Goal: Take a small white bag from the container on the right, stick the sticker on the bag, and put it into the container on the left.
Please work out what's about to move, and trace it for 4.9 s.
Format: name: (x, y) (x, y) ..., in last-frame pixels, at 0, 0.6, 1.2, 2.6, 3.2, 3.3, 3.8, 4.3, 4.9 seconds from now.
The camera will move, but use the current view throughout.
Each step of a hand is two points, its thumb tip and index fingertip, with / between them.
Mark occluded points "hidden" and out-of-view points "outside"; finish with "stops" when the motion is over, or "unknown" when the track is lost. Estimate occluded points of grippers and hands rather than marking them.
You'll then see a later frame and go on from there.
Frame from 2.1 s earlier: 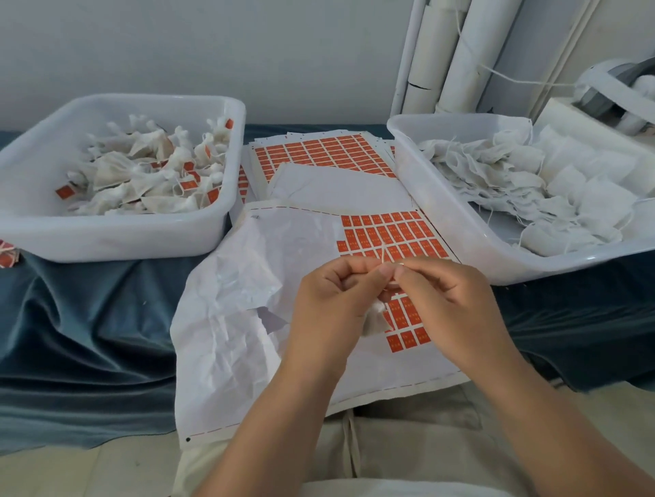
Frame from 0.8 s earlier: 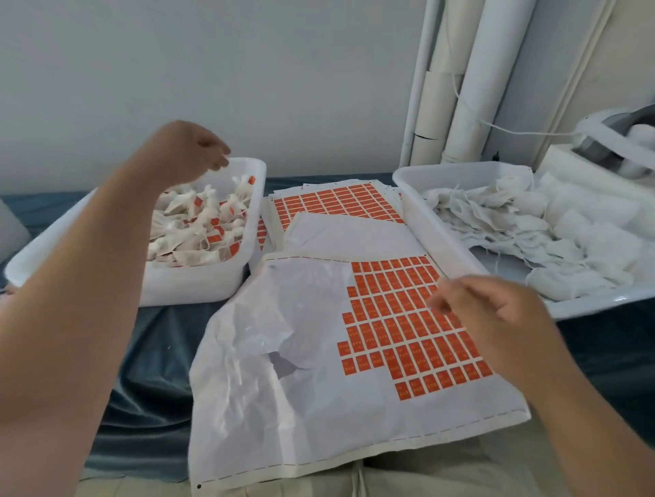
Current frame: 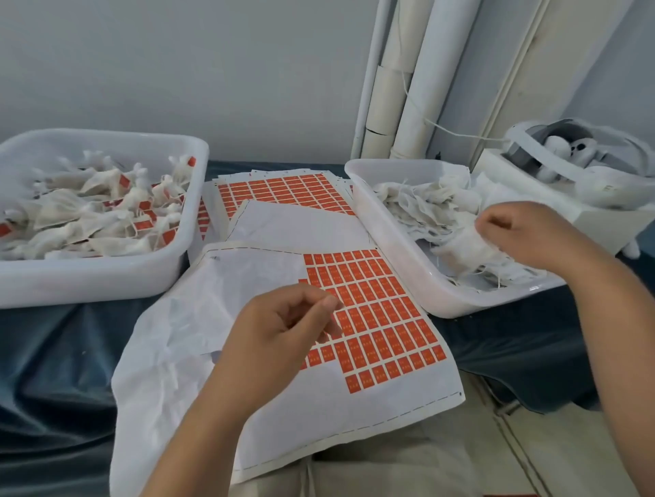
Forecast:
small white drawstring bag: (467, 249) (348, 329) (327, 341) (332, 361) (323, 329) (320, 326) (343, 362) (320, 378) (298, 369)
left hand: (330, 303)/(340, 313) (383, 322)/(371, 271) (341, 297)/(373, 311) (350, 332)/(360, 357) (325, 298)/(356, 302) (325, 299)/(350, 308) (351, 359)/(345, 376) (347, 354)/(344, 375) (328, 337)/(338, 357)
right hand: (480, 225)/(481, 241) (354, 296)/(339, 311) (355, 310)/(370, 348) (417, 263)/(406, 280) (346, 321)/(345, 347) (345, 326)/(353, 354) (341, 345)/(349, 346) (345, 326)/(344, 326) (346, 335)/(337, 354)

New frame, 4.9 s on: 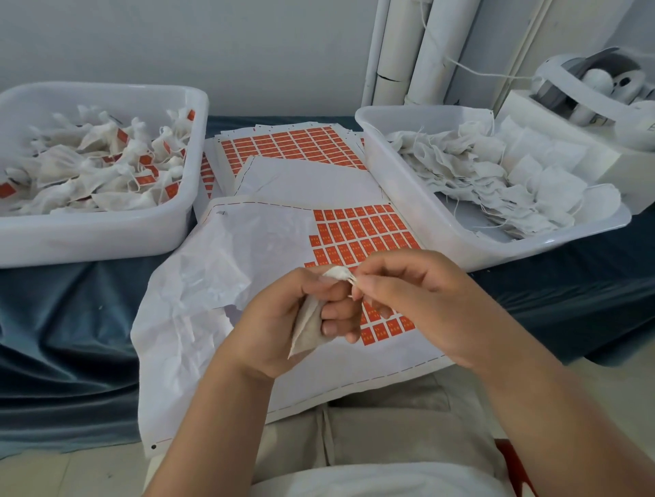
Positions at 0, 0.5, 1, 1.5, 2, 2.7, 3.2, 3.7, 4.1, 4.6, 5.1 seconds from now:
small white drawstring bag: (311, 316) (304, 314) (307, 316) (314, 323) (343, 350) (329, 325) (325, 322) (328, 329) (321, 330) (319, 327) (320, 321)
left hand: (341, 285)/(352, 304) (338, 274)/(317, 292) (342, 278)/(319, 294) (358, 287)/(337, 300) (380, 294)/(372, 329) (365, 288)/(352, 312) (359, 284)/(348, 309) (378, 291)/(357, 308) (373, 293)/(349, 314) (366, 290)/(336, 306) (357, 276)/(341, 303)
right hand: (360, 283)/(351, 302) (352, 269)/(354, 278) (354, 269)/(348, 270) (372, 266)/(365, 288) (365, 281)/(349, 279) (376, 272)/(369, 274) (372, 264)/(355, 275) (382, 280)/(366, 294) (368, 281)/(369, 301) (370, 271)/(369, 271) (376, 252)/(374, 258)

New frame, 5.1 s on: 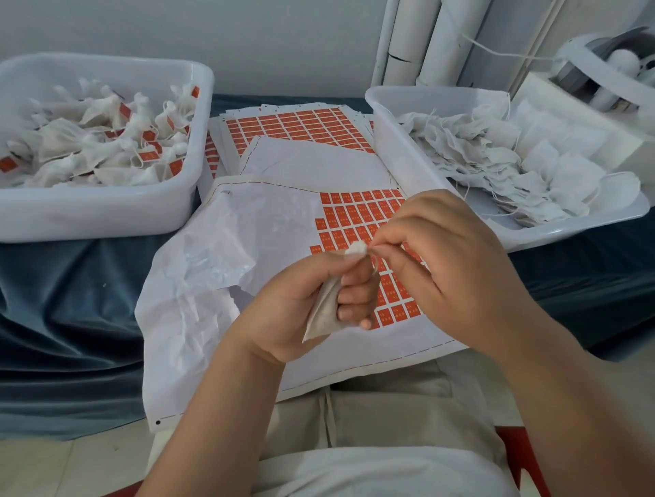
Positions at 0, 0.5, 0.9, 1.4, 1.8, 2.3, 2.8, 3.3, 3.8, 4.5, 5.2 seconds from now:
small white drawstring bag: (326, 302) (350, 280) (325, 267) (355, 282) (367, 297) (373, 303) (432, 409) (413, 390) (420, 368) (366, 443) (364, 331)
small orange sticker: hidden hidden hidden hidden hidden hidden (370, 321) (370, 308) (371, 294) (349, 249) (366, 247)
left hand: (365, 257)/(349, 284) (353, 223)/(376, 244) (322, 215)/(348, 227) (363, 239)/(369, 253) (375, 256)/(384, 259) (379, 267)/(385, 254) (372, 326)/(375, 294) (383, 307)/(385, 285) (378, 288)/(379, 292) (334, 228)/(342, 242) (351, 239)/(364, 257)
right hand: (386, 234)/(383, 240) (384, 234)/(368, 255) (393, 224)/(381, 229) (402, 216)/(390, 224) (392, 218)/(385, 270) (377, 228)/(388, 269) (355, 342)/(387, 372) (380, 325)/(373, 331) (392, 304)/(390, 314) (364, 415)/(376, 429) (361, 289)/(370, 301)

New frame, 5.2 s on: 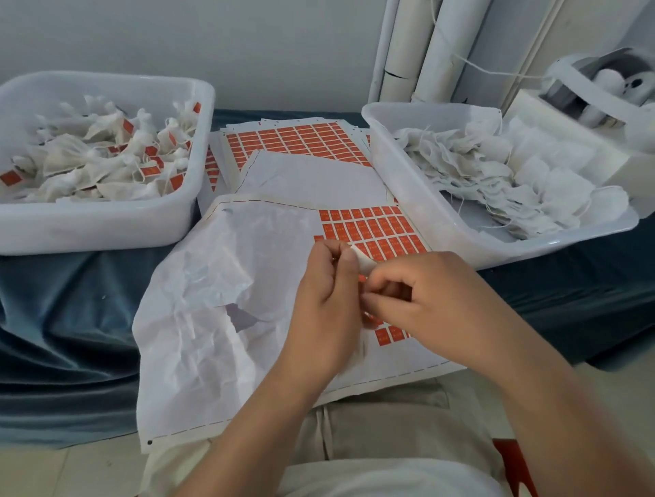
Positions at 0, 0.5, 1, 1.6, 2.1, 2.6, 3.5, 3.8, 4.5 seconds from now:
small white drawstring bag: (359, 343) (352, 343) (354, 335) (348, 327) (342, 320) (333, 331) (334, 318) hidden hidden
small orange sticker: (361, 260) (384, 270) (388, 280) (384, 279) (386, 279) (383, 286) (364, 266) (353, 255) (104, 19)
left hand: (347, 252)/(360, 269) (371, 252)/(383, 268) (373, 257)/(385, 271) (369, 252)/(382, 266) (355, 233)/(376, 246) (380, 269)/(362, 243) (355, 246)/(366, 253) (339, 236)/(351, 251) outside/(93, 7)
right hand: (357, 302)/(365, 314) (393, 281)/(401, 292) (395, 266)/(400, 277) (393, 269)/(398, 280) (393, 262)/(396, 271) (387, 264)/(388, 269) (365, 258)/(360, 277) (365, 255)/(357, 278) (360, 275)/(357, 294)

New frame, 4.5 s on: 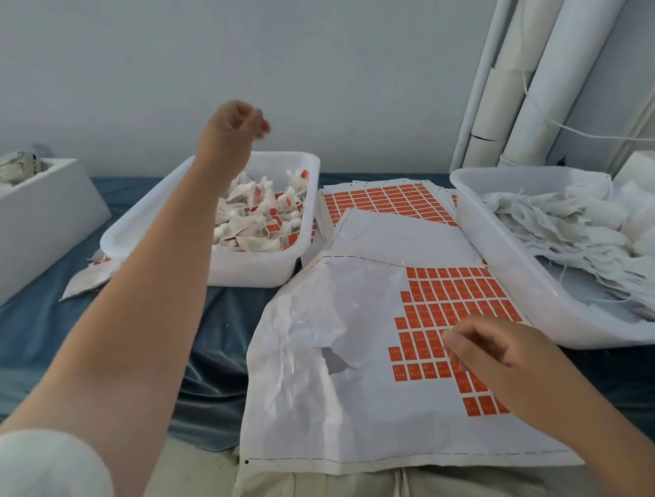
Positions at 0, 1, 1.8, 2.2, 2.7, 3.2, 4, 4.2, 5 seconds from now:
small white drawstring bag: hidden hidden (610, 268) (495, 371) (454, 355) (445, 375) (447, 357) (443, 350) (486, 387)
left hand: (255, 112)/(260, 121) (447, 299)/(455, 334) (453, 306)/(462, 336) (520, 346)/(495, 302) (469, 324)/(483, 329) (466, 324)/(484, 352) (459, 328)/(475, 337) (456, 319)/(474, 330) (482, 381)/(465, 404)
right hand: (455, 339)/(449, 357) (570, 305)/(572, 305) (617, 224)/(623, 222) (482, 329)/(465, 323) (485, 333)/(479, 346) (542, 312)/(589, 333) (476, 325)/(467, 336) (458, 346)/(463, 360) (474, 360)/(486, 362)

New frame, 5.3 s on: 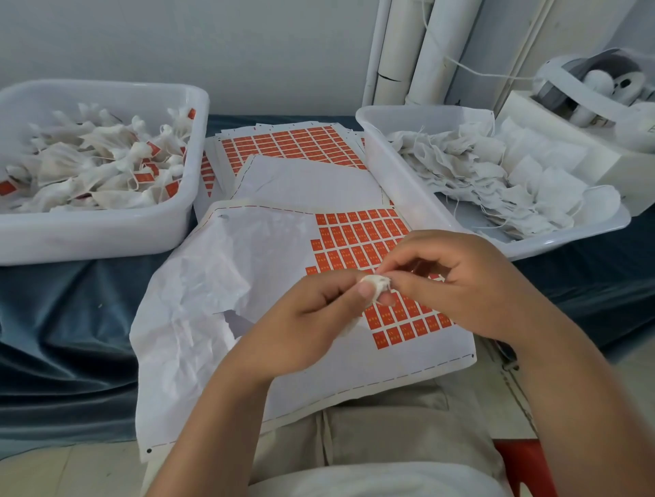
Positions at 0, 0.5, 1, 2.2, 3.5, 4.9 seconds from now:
small white drawstring bag: (366, 297) (344, 298) (343, 301) (341, 300) (349, 274) (348, 292)
left hand: (376, 277)/(392, 305) (348, 260)/(366, 294) (352, 255)/(374, 291) (350, 246)/(369, 290) (344, 244)/(360, 284) (345, 246)/(354, 263)
right hand: (384, 280)/(375, 279) (375, 279)/(368, 282) (377, 271)/(355, 281) (374, 262)/(370, 271) (369, 269)/(361, 277) (380, 277)/(378, 295)

